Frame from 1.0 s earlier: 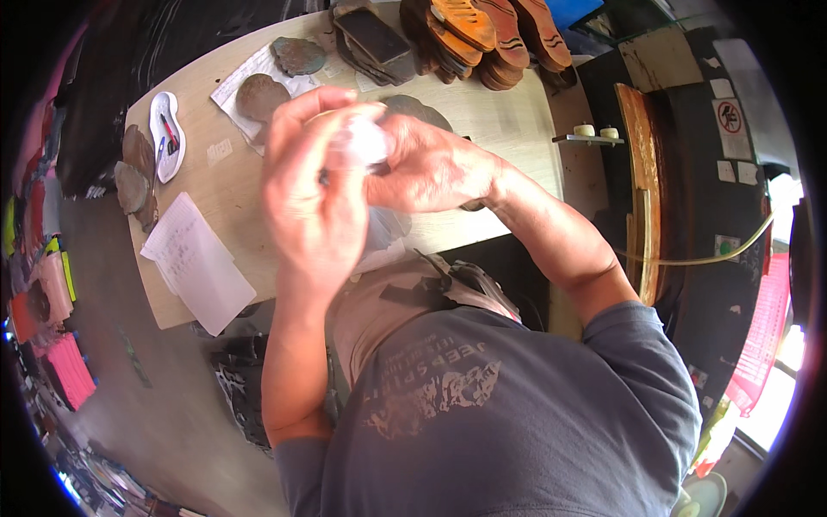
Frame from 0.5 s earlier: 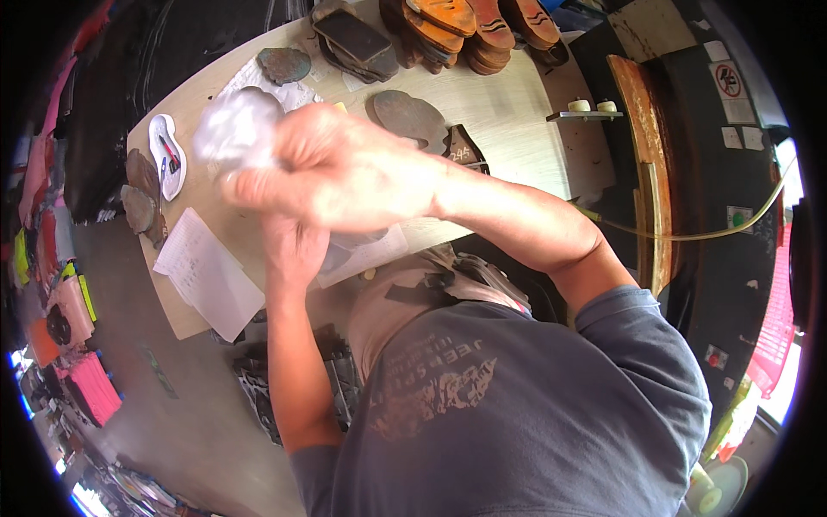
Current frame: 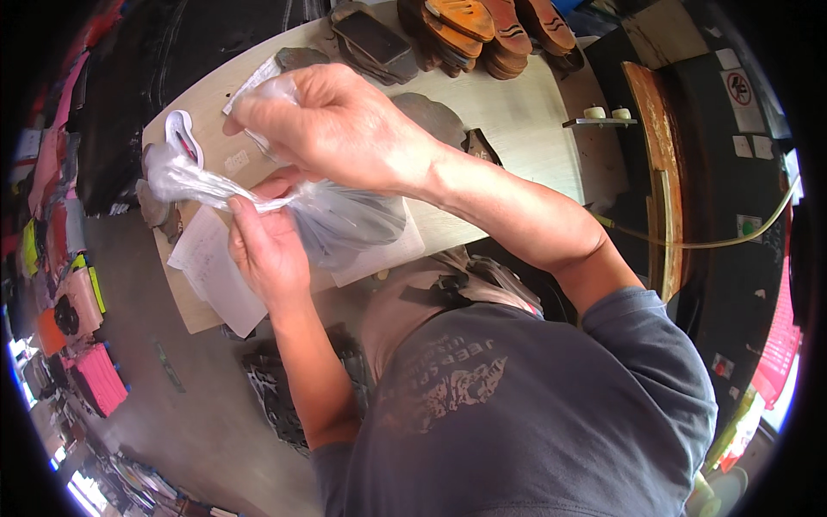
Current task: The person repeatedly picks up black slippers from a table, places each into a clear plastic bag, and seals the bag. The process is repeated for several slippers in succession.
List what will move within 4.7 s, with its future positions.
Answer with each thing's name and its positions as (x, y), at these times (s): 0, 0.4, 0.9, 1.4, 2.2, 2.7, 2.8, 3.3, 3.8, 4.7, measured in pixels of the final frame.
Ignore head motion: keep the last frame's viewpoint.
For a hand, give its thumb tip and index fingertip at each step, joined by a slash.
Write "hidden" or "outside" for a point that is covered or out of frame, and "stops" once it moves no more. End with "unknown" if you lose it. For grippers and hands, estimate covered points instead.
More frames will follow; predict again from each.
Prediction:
clear plastic bag of black slippers: (329, 213) (317, 193) (317, 210) (332, 199) (301, 205) (254, 204) (256, 205) (241, 221) (236, 231) (265, 258)
reddish-brown pen: hidden (423, 187) (423, 187) (423, 187) (423, 187) (419, 161) (416, 163) hidden hidden (377, 216)
left hand: (241, 198)/(279, 190) (256, 209)/(293, 217) (285, 253)/(314, 255) (360, 256)/(357, 254) (204, 203)/(230, 211) (147, 211)/(174, 240) (166, 213)/(187, 236) (188, 220)/(218, 220) (204, 205)/(224, 209) (254, 202)/(258, 194)
right hand: (238, 124)/(235, 149) (273, 52)/(257, 83) (271, 85)/(264, 106) (301, 65)/(293, 83) (324, 124)/(309, 100) (428, 188)/(427, 168) (428, 185)/(427, 170) (301, 209)/(311, 179) (214, 238)/(211, 231) (243, 191)/(246, 175)

